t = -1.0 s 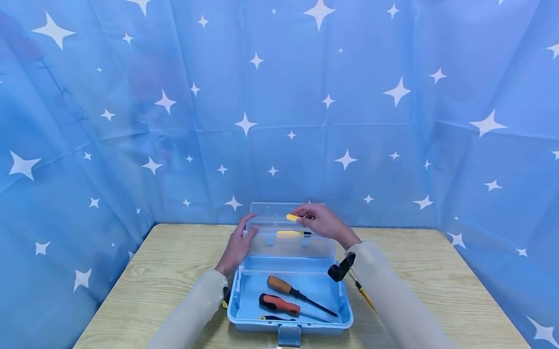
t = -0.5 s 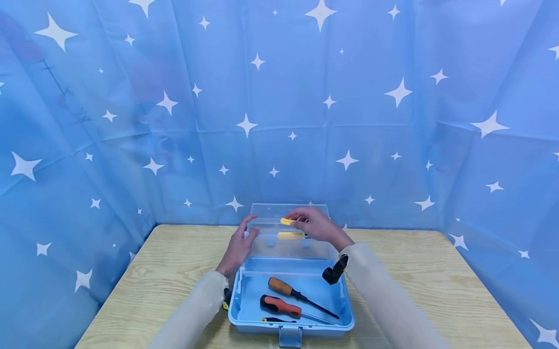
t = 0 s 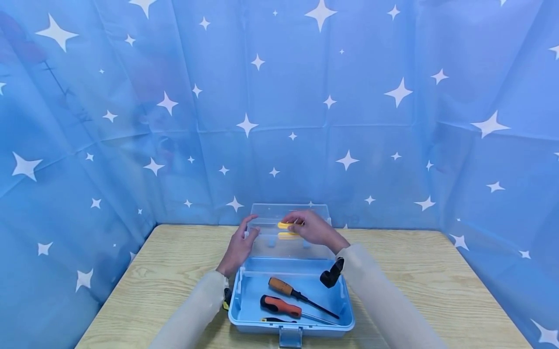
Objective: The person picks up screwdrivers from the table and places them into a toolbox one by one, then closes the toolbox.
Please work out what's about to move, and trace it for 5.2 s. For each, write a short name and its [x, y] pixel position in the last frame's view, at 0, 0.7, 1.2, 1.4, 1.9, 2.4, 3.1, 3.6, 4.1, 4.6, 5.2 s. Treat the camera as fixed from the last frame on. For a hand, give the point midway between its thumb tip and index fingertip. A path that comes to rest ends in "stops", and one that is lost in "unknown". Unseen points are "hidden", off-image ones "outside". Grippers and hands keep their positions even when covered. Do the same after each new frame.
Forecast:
right hand: [291, 226] [291, 229] [290, 230] [290, 230] [291, 230] [295, 227] [308, 220] [340, 221] [356, 236] [363, 253] [365, 270]

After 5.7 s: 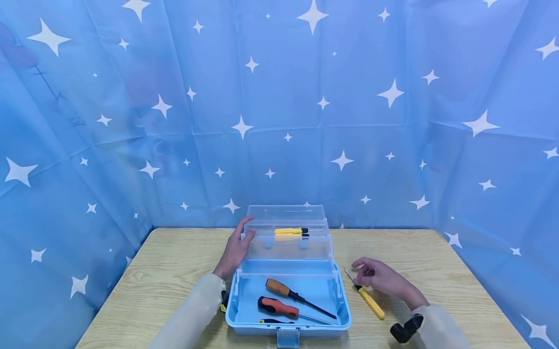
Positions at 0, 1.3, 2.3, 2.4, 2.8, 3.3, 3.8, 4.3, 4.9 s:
yellow flathead screwdriver: [365, 296] [366, 296] [368, 289] [369, 288] [368, 275] [367, 252] [358, 235] [343, 225] [324, 222]
right hand: [361, 276] [358, 281] [363, 280] [365, 279] [365, 266] [365, 243] [356, 226] [342, 220] [324, 218]

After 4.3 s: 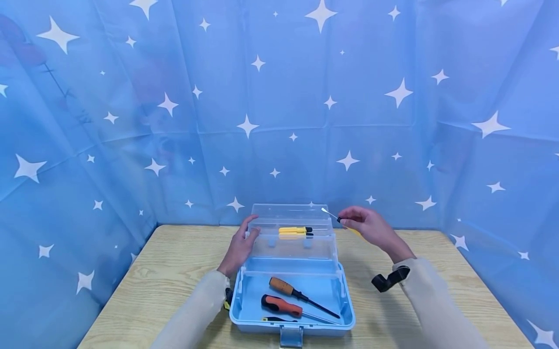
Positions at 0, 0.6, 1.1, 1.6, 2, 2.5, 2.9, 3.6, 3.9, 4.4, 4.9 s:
yellow flathead screwdriver: [348, 226] [328, 221] [312, 218] [307, 219] [304, 221] [303, 223] [304, 223] [306, 223] [312, 229] stops
left hand: [265, 222] [265, 221] [265, 221] [265, 221] [265, 221] [265, 222] [265, 221] [265, 221] [265, 221] [260, 219] [250, 220]
right hand: [347, 220] [328, 218] [313, 218] [307, 219] [304, 222] [303, 224] [303, 224] [305, 223] [313, 216] [341, 210] [343, 225]

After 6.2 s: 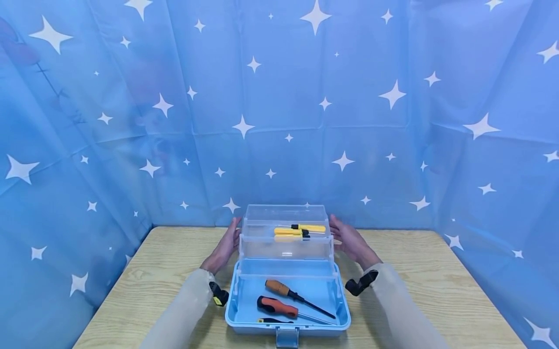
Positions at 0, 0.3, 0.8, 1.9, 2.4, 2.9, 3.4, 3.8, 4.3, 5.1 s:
left hand: [243, 218] [241, 215] [239, 212] [237, 211] [236, 215] [230, 218] [232, 226] [230, 232] [235, 241] [236, 261]
right hand: [336, 218] [337, 214] [339, 212] [346, 213] [350, 219] [354, 225] [351, 233] [348, 236] [347, 243] [351, 268]

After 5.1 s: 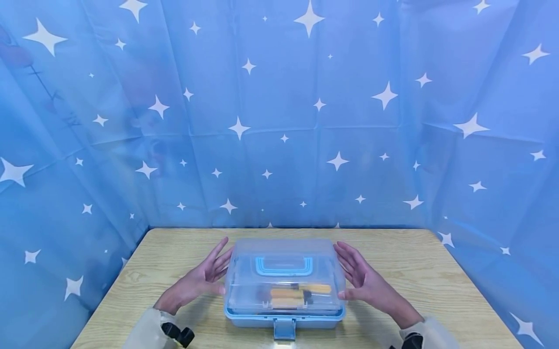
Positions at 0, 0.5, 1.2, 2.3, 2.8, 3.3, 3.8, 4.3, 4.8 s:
left hand: [233, 261] [233, 271] [248, 256] [279, 264] stops
right hand: [347, 266] [345, 279] [324, 287] [273, 339] [271, 344] [276, 342] [276, 346] [277, 335] [282, 321]

